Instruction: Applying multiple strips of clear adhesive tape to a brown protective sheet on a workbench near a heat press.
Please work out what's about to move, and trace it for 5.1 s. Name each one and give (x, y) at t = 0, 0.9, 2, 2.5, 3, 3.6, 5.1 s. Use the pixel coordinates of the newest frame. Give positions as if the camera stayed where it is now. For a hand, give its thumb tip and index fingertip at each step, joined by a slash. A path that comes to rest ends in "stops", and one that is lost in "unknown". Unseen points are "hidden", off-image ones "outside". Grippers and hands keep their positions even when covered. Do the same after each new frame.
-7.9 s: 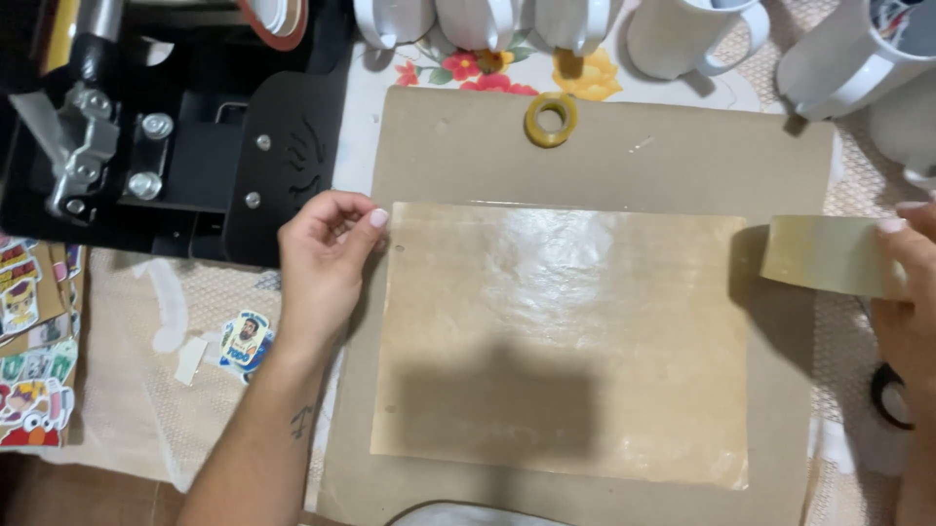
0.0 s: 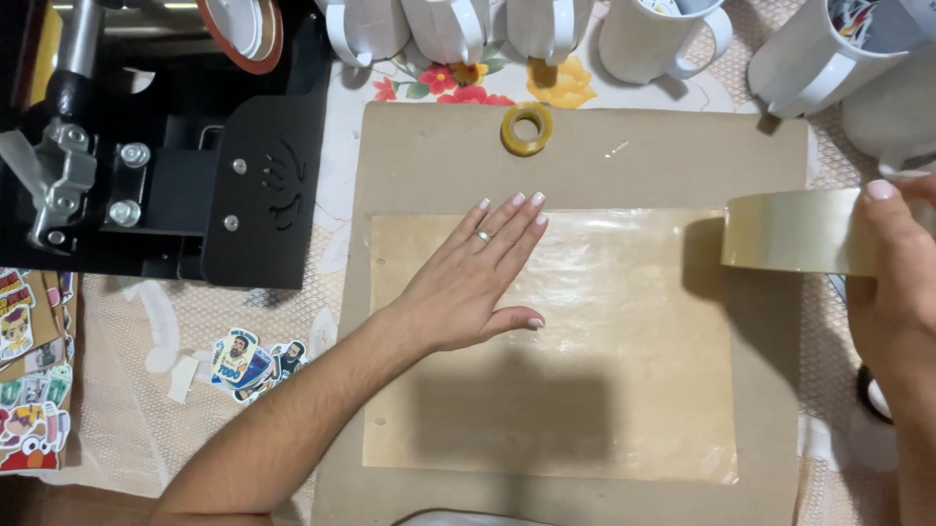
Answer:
large roll of clear packing tape: hidden (789, 219) (826, 207) (854, 207) (882, 223) stops
red and black utility knife: hidden hidden hidden (859, 275) (859, 275) (900, 316) (772, 283)
left hand: (544, 324)/(542, 220) (655, 339)/(678, 234) (689, 332)/(706, 230) (691, 324)/(729, 248) (691, 335)/(721, 263) (695, 332)/(744, 260) (702, 339)/(724, 252)

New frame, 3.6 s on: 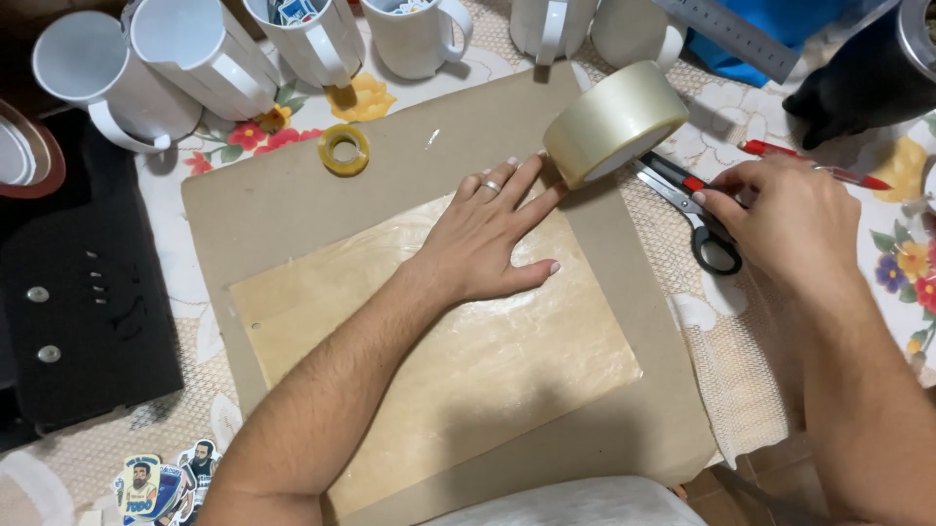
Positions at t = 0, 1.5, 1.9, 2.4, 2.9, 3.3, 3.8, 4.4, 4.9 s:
red and black utility knife: (693, 186) (582, 199) (571, 183) (569, 180) (579, 204) (636, 245) (634, 225) (666, 265) (666, 265)
left hand: (551, 265)/(561, 190) (554, 269)/(544, 189) (554, 268)/(545, 191) (554, 268)/(544, 190) (556, 268)/(546, 189) (552, 265)/(559, 187) (462, 288)/(423, 205) (252, 287)/(246, 274) (298, 296)/(290, 263)
right hand: (704, 195)/(717, 198) (585, 227)/(585, 193) (587, 223)/(575, 194) (587, 228)/(572, 194) (604, 255)/(593, 223) (655, 298)/(650, 258) (612, 278)/(612, 256) (434, 251)/(424, 210) (424, 276)/(411, 231)

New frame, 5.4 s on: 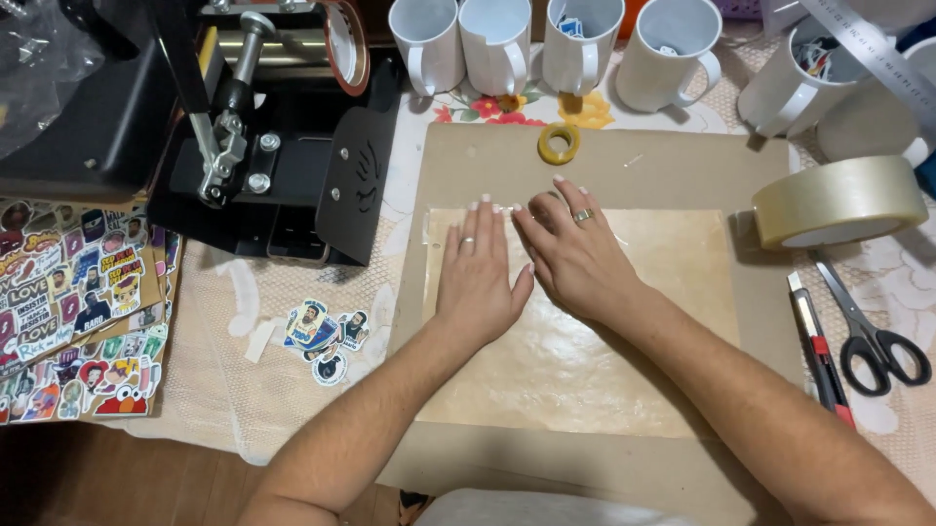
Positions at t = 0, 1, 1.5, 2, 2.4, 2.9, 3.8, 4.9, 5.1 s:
large roll of clear packing tape: (839, 203) (839, 203) (839, 203) (839, 203) (839, 203) (839, 203) (839, 203) (919, 218) (923, 247)
left hand: (533, 270)/(498, 217) (507, 273)/(443, 228) (517, 275)/(460, 222) (664, 304)/(664, 227) (622, 302)/(615, 230) (514, 278)/(472, 218) (498, 271)/(450, 223) (491, 274)/(472, 229) (520, 281)/(524, 251)
right hand: (530, 248)/(516, 215) (541, 261)/(552, 210) (600, 287)/(647, 235) (649, 308)/(656, 270) (660, 311)/(670, 265) (662, 311)/(671, 263) (660, 310)/(672, 266) outside outside

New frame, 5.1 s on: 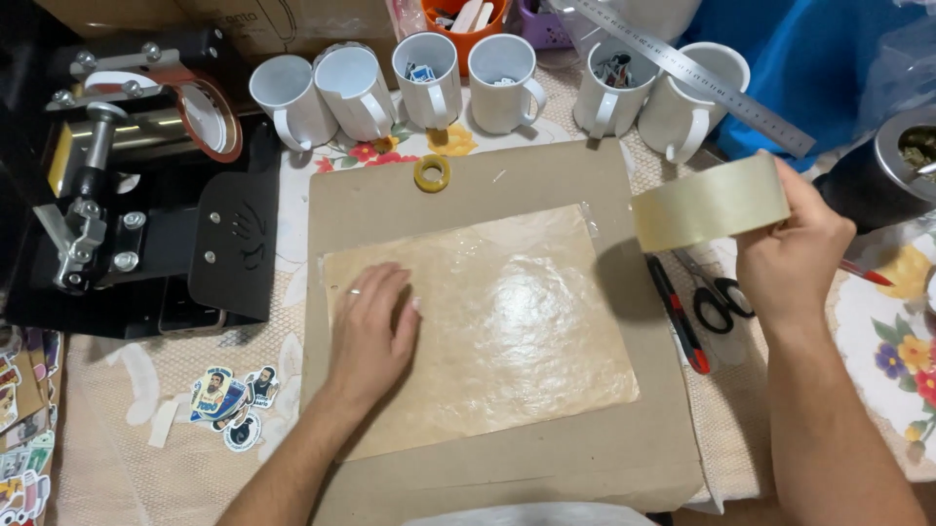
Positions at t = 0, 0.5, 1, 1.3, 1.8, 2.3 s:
large roll of clear packing tape: (709, 202) (632, 251) (635, 262) (629, 266) (634, 267) (633, 274)
left hand: (411, 299)/(410, 271) (540, 268)/(561, 260) (561, 275)/(558, 271) (553, 279)/(558, 273) (554, 287)/(546, 274) (512, 282)/(507, 280)
right hand: (745, 185)/(743, 149) (668, 232)/(687, 187) (670, 245)/(699, 200) (663, 250)/(694, 204) (667, 249)/(696, 206) (675, 237)/(698, 226)

